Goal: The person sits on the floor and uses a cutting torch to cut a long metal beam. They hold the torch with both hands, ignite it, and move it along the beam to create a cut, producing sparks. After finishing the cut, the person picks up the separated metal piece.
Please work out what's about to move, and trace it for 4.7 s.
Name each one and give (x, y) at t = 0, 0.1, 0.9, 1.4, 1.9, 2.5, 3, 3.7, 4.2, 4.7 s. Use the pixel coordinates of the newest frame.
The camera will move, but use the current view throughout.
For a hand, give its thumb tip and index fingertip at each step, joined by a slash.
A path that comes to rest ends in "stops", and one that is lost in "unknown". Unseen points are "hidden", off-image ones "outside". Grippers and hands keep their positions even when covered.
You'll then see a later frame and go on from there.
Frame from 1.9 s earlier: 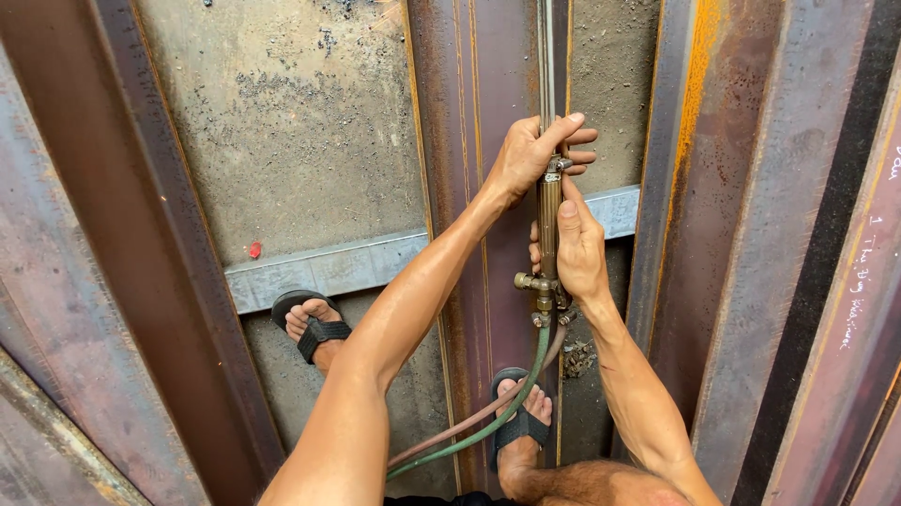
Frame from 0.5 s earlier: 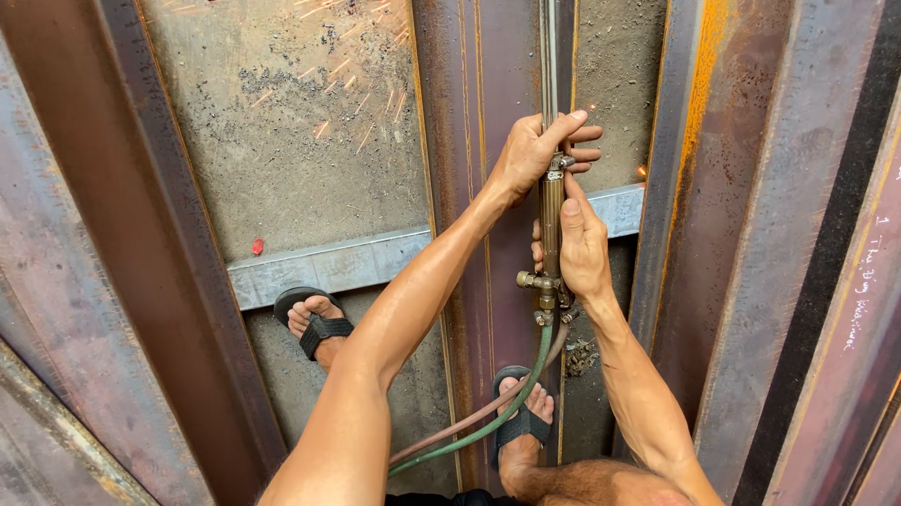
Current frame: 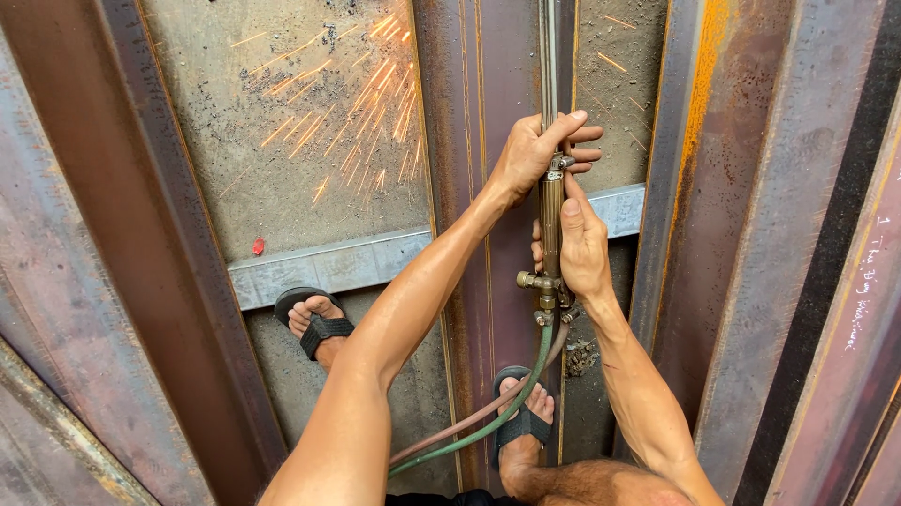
brass cutting torch with hoses: (552, 195) (552, 196) (552, 196) (550, 195) (549, 195) (550, 195) (549, 195) (549, 195) (549, 195) (570, 195)
left hand: (588, 110)/(582, 134) (587, 110)/(583, 132) (586, 110)/(584, 131) (586, 111)/(582, 131) (585, 111)/(583, 130) (583, 112)/(580, 132) (583, 110)/(579, 132) (582, 111)/(580, 131) (582, 111)/(580, 131) (518, 126)/(532, 128)
right hand: (574, 200)/(559, 170) (573, 199)/(559, 170) (575, 199)/(558, 170) (573, 198)/(556, 169) (573, 201)/(557, 171) (574, 198)/(556, 170) (572, 197)/(554, 170) (574, 198)/(553, 170) (574, 198)/(552, 170) (608, 217)/(577, 174)

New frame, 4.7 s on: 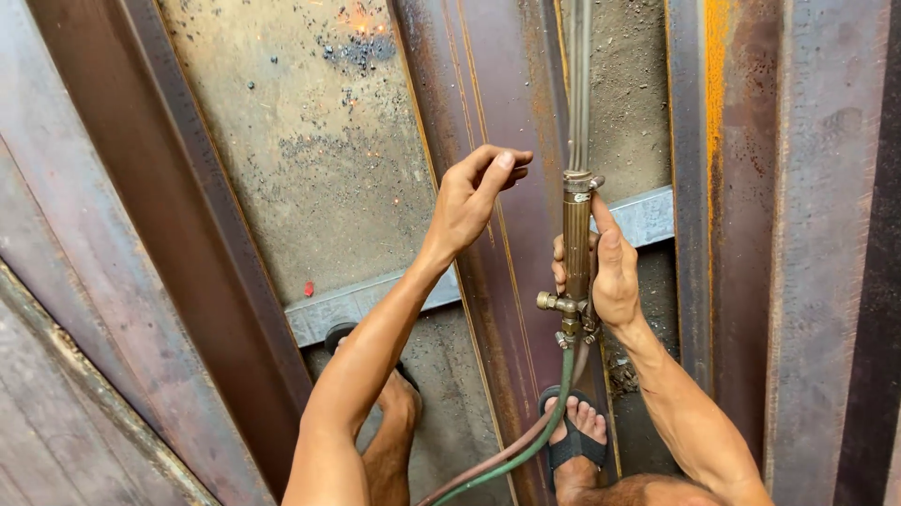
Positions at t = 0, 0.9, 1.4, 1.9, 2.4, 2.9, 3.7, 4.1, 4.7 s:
brass cutting torch with hoses: (576, 212) (517, 236) (517, 225) stops
left hand: (511, 156)/(528, 154) (491, 139)/(520, 154) (526, 199)/(531, 180) (531, 209)/(534, 179) (530, 219)/(529, 177) (534, 245)/(532, 178) stops
right hand: (614, 231)/(583, 190) (541, 249)/(513, 216) (529, 237)/(519, 201) (534, 237)/(522, 202) (536, 236)/(522, 203) stops

